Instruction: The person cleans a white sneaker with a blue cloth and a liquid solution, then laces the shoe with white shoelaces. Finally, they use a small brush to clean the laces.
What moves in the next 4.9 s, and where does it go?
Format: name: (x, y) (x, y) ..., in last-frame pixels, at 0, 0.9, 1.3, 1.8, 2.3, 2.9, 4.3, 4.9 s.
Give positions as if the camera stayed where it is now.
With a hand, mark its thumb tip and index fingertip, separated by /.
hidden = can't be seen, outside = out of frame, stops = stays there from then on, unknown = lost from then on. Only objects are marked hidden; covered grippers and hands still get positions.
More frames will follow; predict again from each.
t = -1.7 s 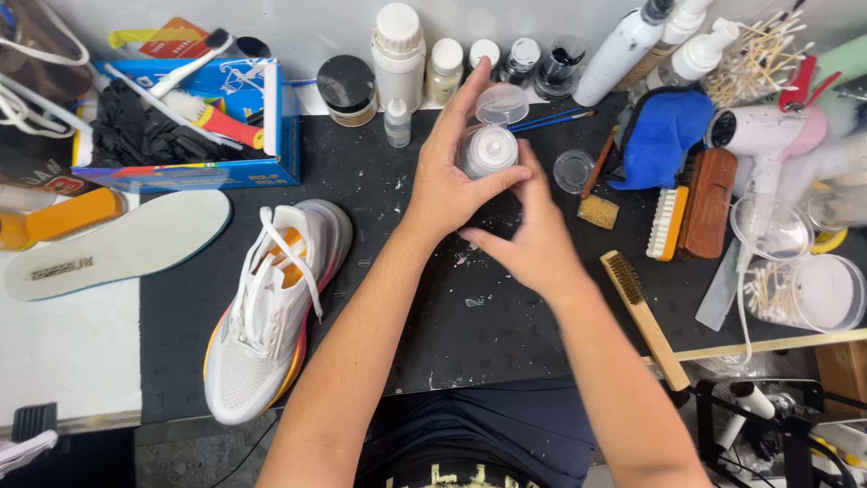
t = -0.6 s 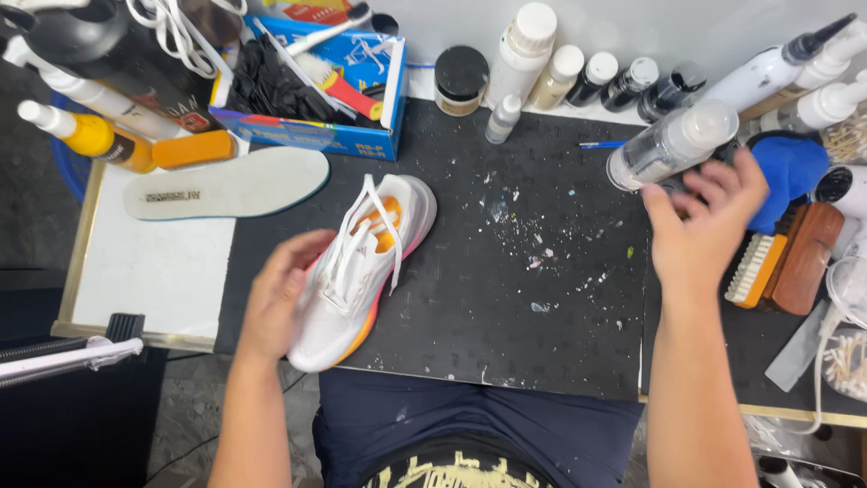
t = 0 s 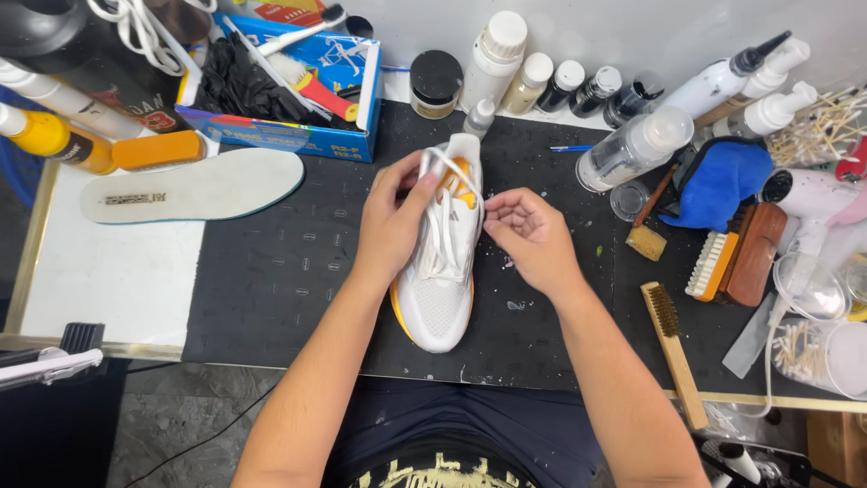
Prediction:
white sneaker with orange lining: (440, 248) (443, 244) (443, 244) (443, 244) (443, 244) (439, 243) (487, 235) (487, 234)
white shoelace: (444, 210) (453, 263) (445, 269) (444, 270) (451, 269) (441, 270) (478, 271) (475, 271)
left hand: (431, 187)/(423, 166) (447, 212)/(446, 175) (353, 195)/(346, 158) (293, 250)/(290, 232) (305, 208)/(303, 192) (348, 190)/(320, 197) (467, 266)/(471, 254) (471, 263)/(461, 258)
right hand: (490, 222)/(488, 201) (480, 310)/(484, 287) (547, 254)/(551, 252) (691, 269)/(706, 270) (497, 290)/(506, 262) (448, 288)/(449, 264) (493, 273)/(493, 257) (492, 270)/(490, 257)

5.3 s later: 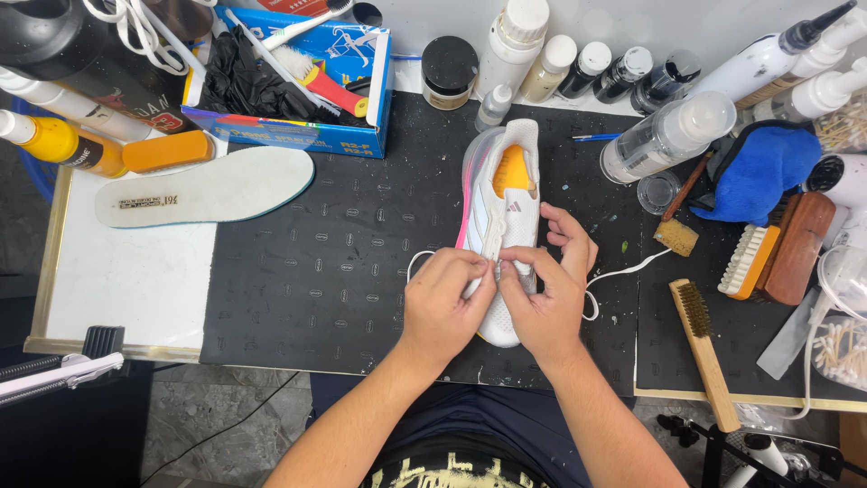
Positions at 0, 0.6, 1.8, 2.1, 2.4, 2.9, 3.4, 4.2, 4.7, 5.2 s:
white sneaker with orange lining: (503, 232) (496, 231) (499, 233) (500, 232) (500, 233) (502, 234) (512, 238) (513, 247) (506, 240) (506, 240)
white shoelace: (493, 271) (494, 272) (535, 266) (530, 268) (525, 270) (530, 265) (537, 258) (553, 262) (509, 254) (522, 264)
left hand: (489, 267)/(478, 266) (482, 258)/(493, 240) (484, 250)/(492, 243) (478, 260)/(495, 246) (484, 269)/(497, 257) (489, 260)/(493, 250) (508, 247)/(520, 230) (557, 284)/(557, 263) (413, 187)/(428, 189) (319, 182)/(170, 151)
right hand: (502, 266)/(502, 255) (508, 272)/(503, 248) (851, 276)/(833, 280) unknown

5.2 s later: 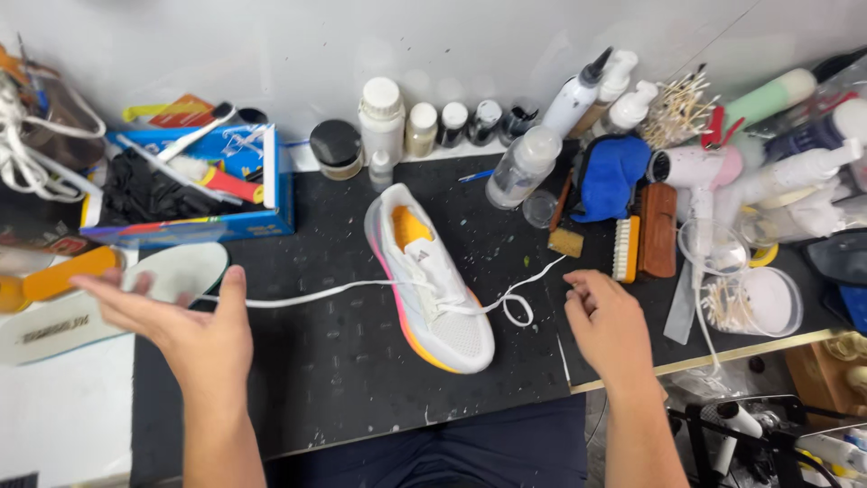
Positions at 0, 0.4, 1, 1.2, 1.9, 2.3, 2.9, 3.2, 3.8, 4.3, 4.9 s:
white shoelace: (444, 298) (473, 300) (473, 297) (473, 298) (449, 307) (446, 306) (441, 301) (445, 301) (443, 304) (435, 312) (408, 297)
left hand: (234, 271)/(81, 276) (454, 316)/(454, 290) (425, 316)/(430, 293) (426, 317)/(431, 293) (432, 303)/(429, 286) (432, 303)/(429, 287) (434, 303)/(428, 291) (436, 303)/(431, 291) (437, 302)/(428, 295) (433, 293)/(419, 286) (360, 278)/(354, 277)
right hand: (568, 291)/(569, 273) (550, 271)/(549, 261) (735, 236)/(762, 239) (767, 239)/(802, 238) (477, 293)/(472, 283) (470, 291)/(470, 289) (456, 297)/(456, 291) (455, 296)/(455, 291) (452, 295)/(454, 291) (444, 292)/(432, 265) (433, 291)/(438, 270)

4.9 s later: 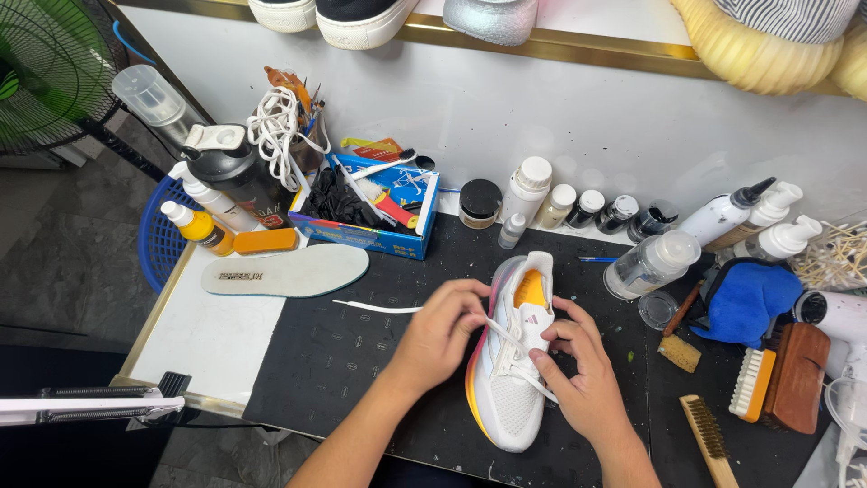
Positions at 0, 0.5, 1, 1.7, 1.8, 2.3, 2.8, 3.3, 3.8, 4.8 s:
white shoelace: (512, 350) (470, 336) (457, 338) (510, 357) (512, 356) (506, 349) (508, 346) (516, 344) (512, 353) (520, 363)
left hand: (481, 316)/(475, 313) (321, 252)/(335, 252) (326, 261)/(330, 263) (514, 374)/(503, 371) (513, 368)/(505, 371) (485, 336)/(483, 354) (491, 347)/(484, 346) (517, 312)/(524, 302) (471, 289)/(488, 275) (489, 345)/(486, 332)
right hand: (535, 354)/(546, 337) (535, 353)/(545, 335) (535, 353)/(541, 336) (547, 347)/(541, 343) (548, 346)/(543, 345) (555, 346)/(551, 350) (553, 341)/(543, 337) (525, 369)/(531, 353) (535, 378)/(535, 370) (597, 372)/(608, 358)

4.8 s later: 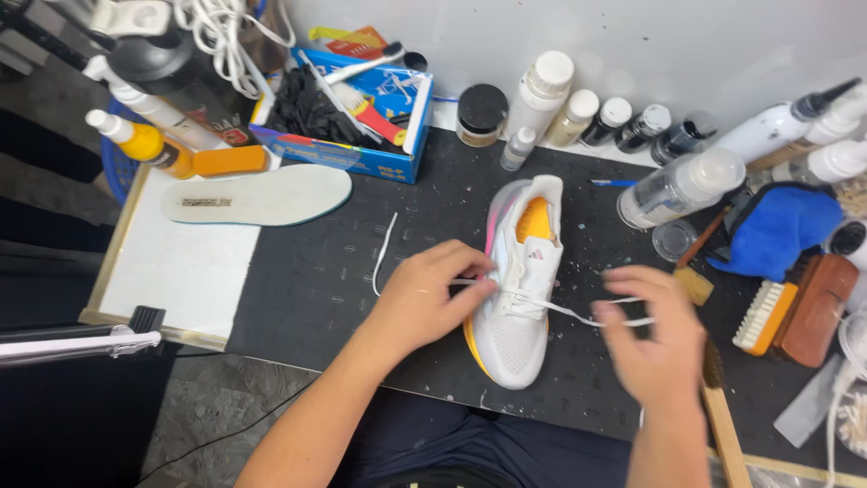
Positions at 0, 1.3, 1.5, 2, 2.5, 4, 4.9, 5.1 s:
white sneaker with orange lining: (518, 282) (518, 282) (516, 275) (521, 274) (525, 276) (544, 290) (536, 277) (532, 276)
white shoelace: (519, 298) (508, 287) (504, 281) (511, 295) (524, 297) (580, 302) (559, 296) (559, 294)
left hand: (485, 281)/(481, 265) (356, 224)/(336, 224) (362, 219)/(355, 219) (485, 280)/(488, 267) (511, 284)/(515, 263) (531, 284)/(536, 274) (568, 247)/(567, 223) (563, 254)/(551, 237)
right hand: (603, 305)/(618, 291) (543, 296)/(551, 275) (526, 302)/(528, 283) (537, 292)/(535, 281) (529, 298)/(531, 284) (735, 300)/(746, 302) (573, 312)/(577, 293) (588, 309)/(589, 293)

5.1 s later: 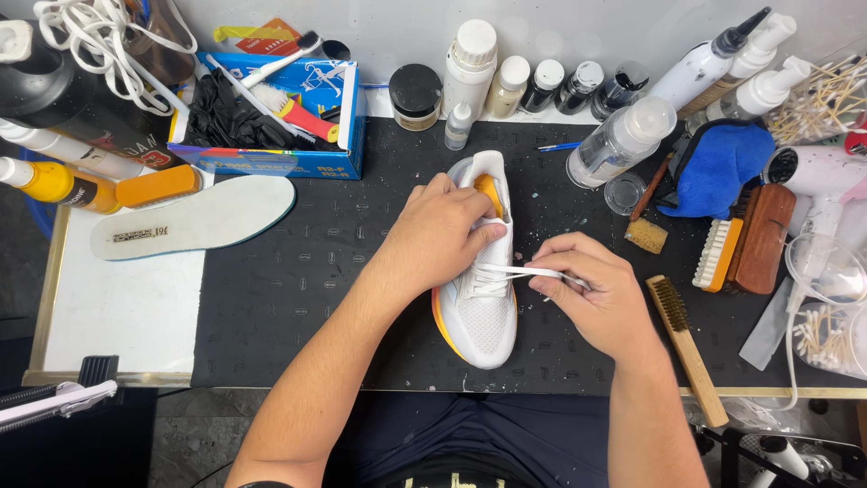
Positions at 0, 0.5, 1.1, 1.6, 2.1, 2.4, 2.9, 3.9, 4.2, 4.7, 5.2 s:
white shoelace: (504, 274) (504, 269) (485, 274) (481, 276) (502, 275) (504, 279) (492, 269) (433, 251) (433, 251) (437, 252) (427, 245)
left hand: (501, 233)/(489, 218) (502, 236)/(495, 219) (382, 207)/(393, 198) (355, 223)/(346, 205) (493, 276)/(496, 262) (494, 278)/(498, 263) (484, 269)/(485, 253) (179, 166)/(197, 169) (259, 182)/(255, 168) (172, 171)/(139, 143) (206, 159)/(209, 152)
right hand: (534, 284)/(532, 268) (552, 265)/(546, 259) (609, 257)/(606, 235) (577, 261)/(579, 252) (524, 273)/(526, 267) (515, 274)/(517, 266) (498, 272)/(499, 245) (497, 258)/(497, 247) (515, 254)/(523, 223) (499, 273)/(505, 263) (449, 292)/(458, 283)

